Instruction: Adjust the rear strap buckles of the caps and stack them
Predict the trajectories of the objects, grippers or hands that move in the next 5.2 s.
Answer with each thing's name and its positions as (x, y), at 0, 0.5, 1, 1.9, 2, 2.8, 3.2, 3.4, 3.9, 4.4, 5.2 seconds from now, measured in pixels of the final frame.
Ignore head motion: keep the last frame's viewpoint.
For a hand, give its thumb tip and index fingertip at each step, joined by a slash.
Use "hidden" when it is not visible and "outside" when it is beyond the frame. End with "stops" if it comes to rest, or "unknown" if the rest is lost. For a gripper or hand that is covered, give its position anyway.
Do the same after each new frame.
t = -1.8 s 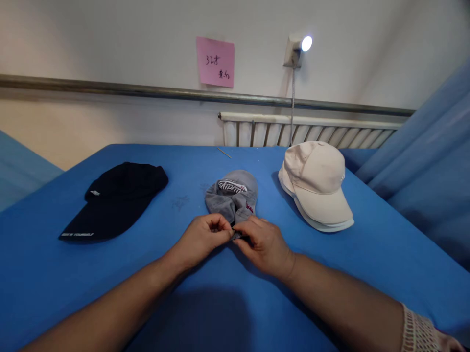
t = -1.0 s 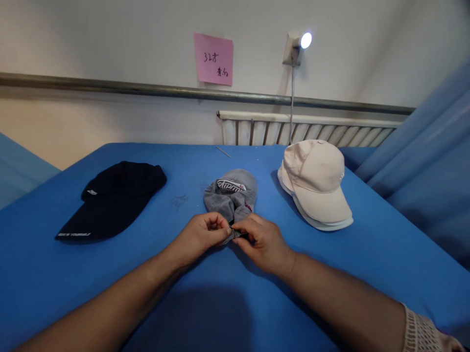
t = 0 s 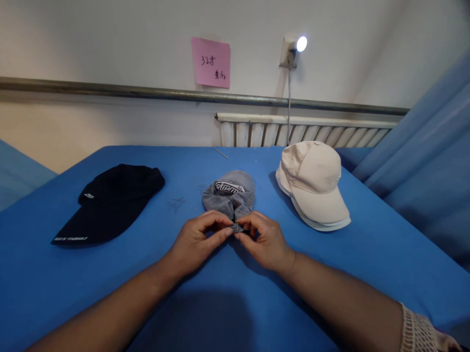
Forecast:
left hand: (231, 231)/(233, 227) (231, 231)/(235, 230) (233, 236)/(238, 229) (234, 242)/(241, 230) (233, 240)/(238, 227) (234, 239)/(237, 227) (233, 233)/(235, 230) (231, 230)/(233, 229) (230, 229)/(231, 225) (228, 227)/(229, 219) (218, 224)/(220, 222)
right hand: (239, 233)/(236, 228) (238, 237)/(235, 229) (240, 237)/(239, 231) (244, 229)/(244, 234) (247, 227)/(247, 230) (242, 240)/(236, 220) (247, 234)/(237, 223) (241, 238)/(233, 223) (238, 237)/(239, 236) (243, 232)/(238, 225) (240, 242)/(239, 231)

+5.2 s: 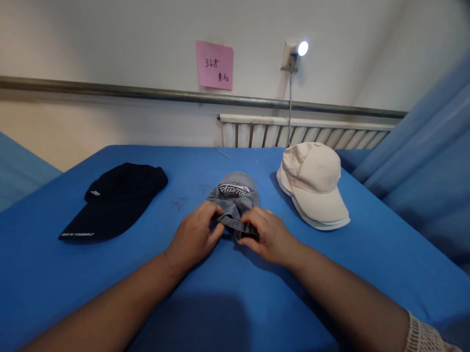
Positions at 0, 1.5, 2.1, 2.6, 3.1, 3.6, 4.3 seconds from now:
gray baseball cap with white lettering: (234, 200) (240, 215) (239, 217) (238, 217) (238, 223) (242, 231) (244, 233)
left hand: (221, 222)/(223, 219) (237, 241)/(232, 234) (223, 233)/(216, 241) (232, 227)/(233, 228) (227, 210)/(224, 208) (234, 219)/(230, 216) (226, 206)/(225, 206)
right hand: (242, 239)/(241, 228) (260, 219)/(263, 220) (264, 224)/(264, 225) (255, 219)/(255, 225) (259, 210)/(257, 209) (255, 221)/(258, 227) (260, 219)/(262, 224)

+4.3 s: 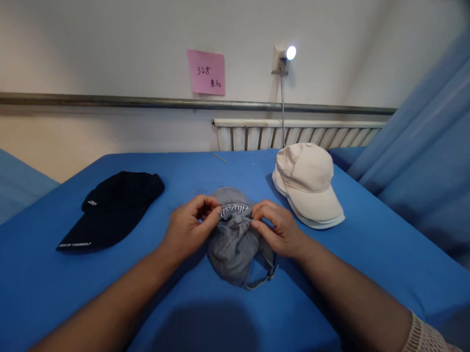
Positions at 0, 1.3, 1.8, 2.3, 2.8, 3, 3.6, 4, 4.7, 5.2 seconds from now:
gray baseball cap with white lettering: (239, 237) (242, 239) (235, 248) (224, 247) (252, 263) (253, 265) (247, 259) (244, 272) (245, 266) (245, 267)
left hand: (220, 211)/(219, 211) (198, 223)/(203, 226) (232, 221)/(228, 220) (216, 212)/(210, 219) (227, 231)/(227, 221) (231, 243)/(232, 238) (205, 225)/(207, 227) (224, 239)/(234, 229) (206, 221)/(208, 219) (208, 229)/(211, 229)
right hand: (254, 222)/(255, 227) (268, 202)/(263, 195) (268, 208)/(260, 200) (255, 213)/(254, 212) (263, 210)/(259, 204) (260, 214)/(257, 210) (266, 210)/(267, 214) (260, 220)/(259, 222) (261, 218)/(260, 219) (253, 221)/(251, 212)

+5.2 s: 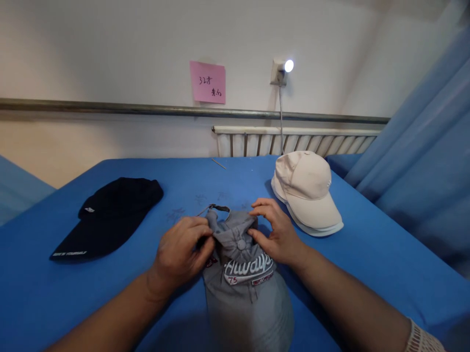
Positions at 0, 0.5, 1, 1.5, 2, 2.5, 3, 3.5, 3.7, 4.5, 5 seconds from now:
gray baseball cap with white lettering: (246, 277) (243, 276) (241, 280) (234, 274) (236, 274) (233, 274) (234, 277) (220, 266) (206, 256) (208, 249) (223, 225)
left hand: (209, 236)/(213, 237) (216, 229)/(223, 226) (228, 235)/(238, 225) (204, 211)/(202, 205) (202, 216)/(199, 212) (201, 221)/(210, 206) (211, 232)/(222, 227) (194, 224)/(201, 219) (180, 219)/(186, 211) (172, 210)/(177, 201) (209, 250)/(212, 251)
right hand: (254, 229)/(252, 220) (258, 231)/(260, 236) (254, 232)/(258, 237) (253, 230)/(250, 225) (246, 237)/(251, 240) (250, 229)/(253, 236) (250, 229)/(252, 236) (249, 228)/(251, 234) (245, 233)/(247, 237) (238, 233)/(240, 236) (256, 213)/(259, 220)

